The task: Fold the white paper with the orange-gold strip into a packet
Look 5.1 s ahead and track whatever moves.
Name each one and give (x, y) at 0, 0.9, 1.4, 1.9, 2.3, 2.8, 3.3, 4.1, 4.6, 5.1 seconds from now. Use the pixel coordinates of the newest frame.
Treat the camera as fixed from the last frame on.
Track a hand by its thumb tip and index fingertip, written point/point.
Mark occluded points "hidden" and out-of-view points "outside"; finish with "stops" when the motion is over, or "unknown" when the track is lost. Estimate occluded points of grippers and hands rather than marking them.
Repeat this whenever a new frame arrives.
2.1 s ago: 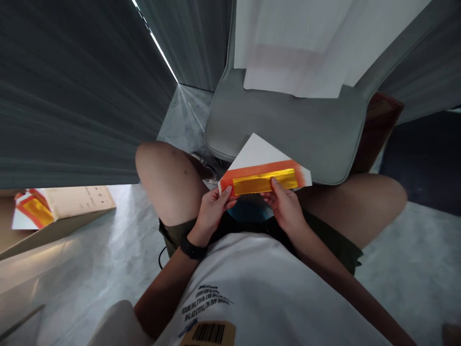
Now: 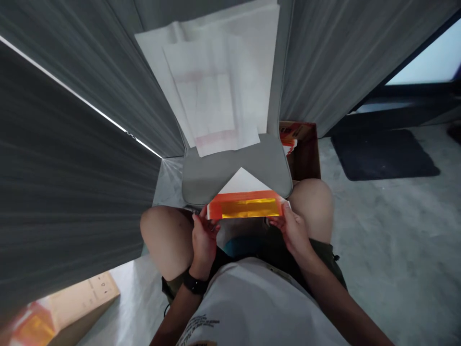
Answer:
folded white paper with orange-gold strip: (245, 197) (243, 205) (238, 202) (255, 199) (259, 181) (255, 183) (255, 182) (253, 182) (257, 187) (261, 188)
left hand: (198, 210)/(208, 207) (213, 216)/(213, 217) unknown
right hand: (281, 200)/(273, 209) (265, 225)/(255, 223) (235, 204)/(234, 206) (272, 202)/(263, 200) (278, 195)/(275, 198) (271, 196)/(273, 198) (271, 194)/(274, 196) (272, 193)/(274, 196) (267, 192)/(269, 197) (264, 197)/(266, 199)

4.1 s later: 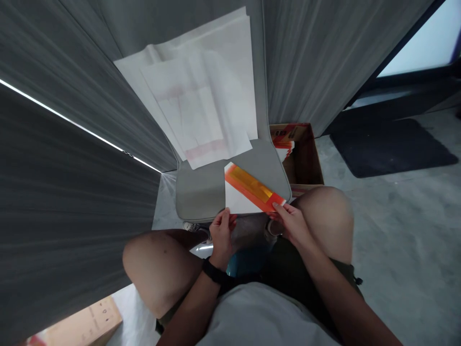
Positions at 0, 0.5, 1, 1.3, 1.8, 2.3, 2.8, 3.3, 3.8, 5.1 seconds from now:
folded white paper with orange-gold strip: (248, 192) (252, 196) (256, 198) (258, 200) (255, 198) (262, 193) (256, 195) (255, 203) (253, 211) (247, 221)
left hand: (230, 207)/(229, 212) (247, 221)/(245, 224) (251, 213)/(247, 218) (253, 215)/(249, 218) (256, 216)/(251, 218) (258, 216)/(258, 221) (258, 218)/(260, 222) (248, 215)/(247, 223) (233, 214)/(235, 219) (210, 210)/(212, 210)
right hand: (268, 202)/(271, 204) (263, 201)/(266, 206) (261, 207)/(263, 209) (261, 211)/(262, 212) (255, 213)/(259, 217) (262, 211)/(264, 216) (257, 217)/(262, 221) (257, 224)/(260, 229) (259, 233)/(261, 238) (262, 213)/(258, 211)

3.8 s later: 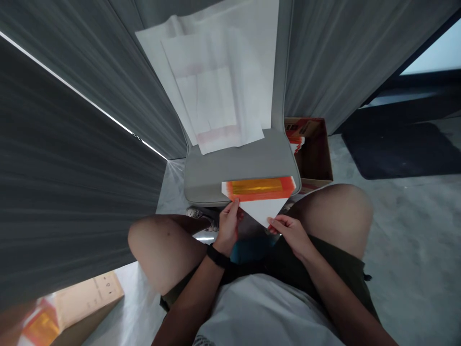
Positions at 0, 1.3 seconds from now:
folded white paper with orange-gold strip: (261, 198) (254, 207)
left hand: (242, 198)/(242, 205) (218, 194)/(220, 195)
right hand: (267, 219)/(267, 225) (272, 199)/(266, 199)

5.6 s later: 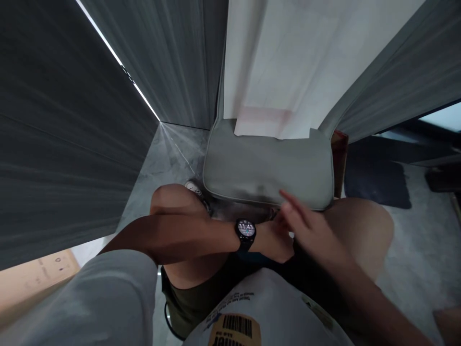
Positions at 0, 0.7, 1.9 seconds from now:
white paper sheet with faint pink print: (277, 67) (314, 31) (404, 188)
left hand: (285, 243)/(282, 246) (237, 98)/(228, 100) (291, 151)/(315, 161)
right hand: (280, 202)/(275, 194) (308, 113)/(319, 112) (349, 185)/(319, 174)

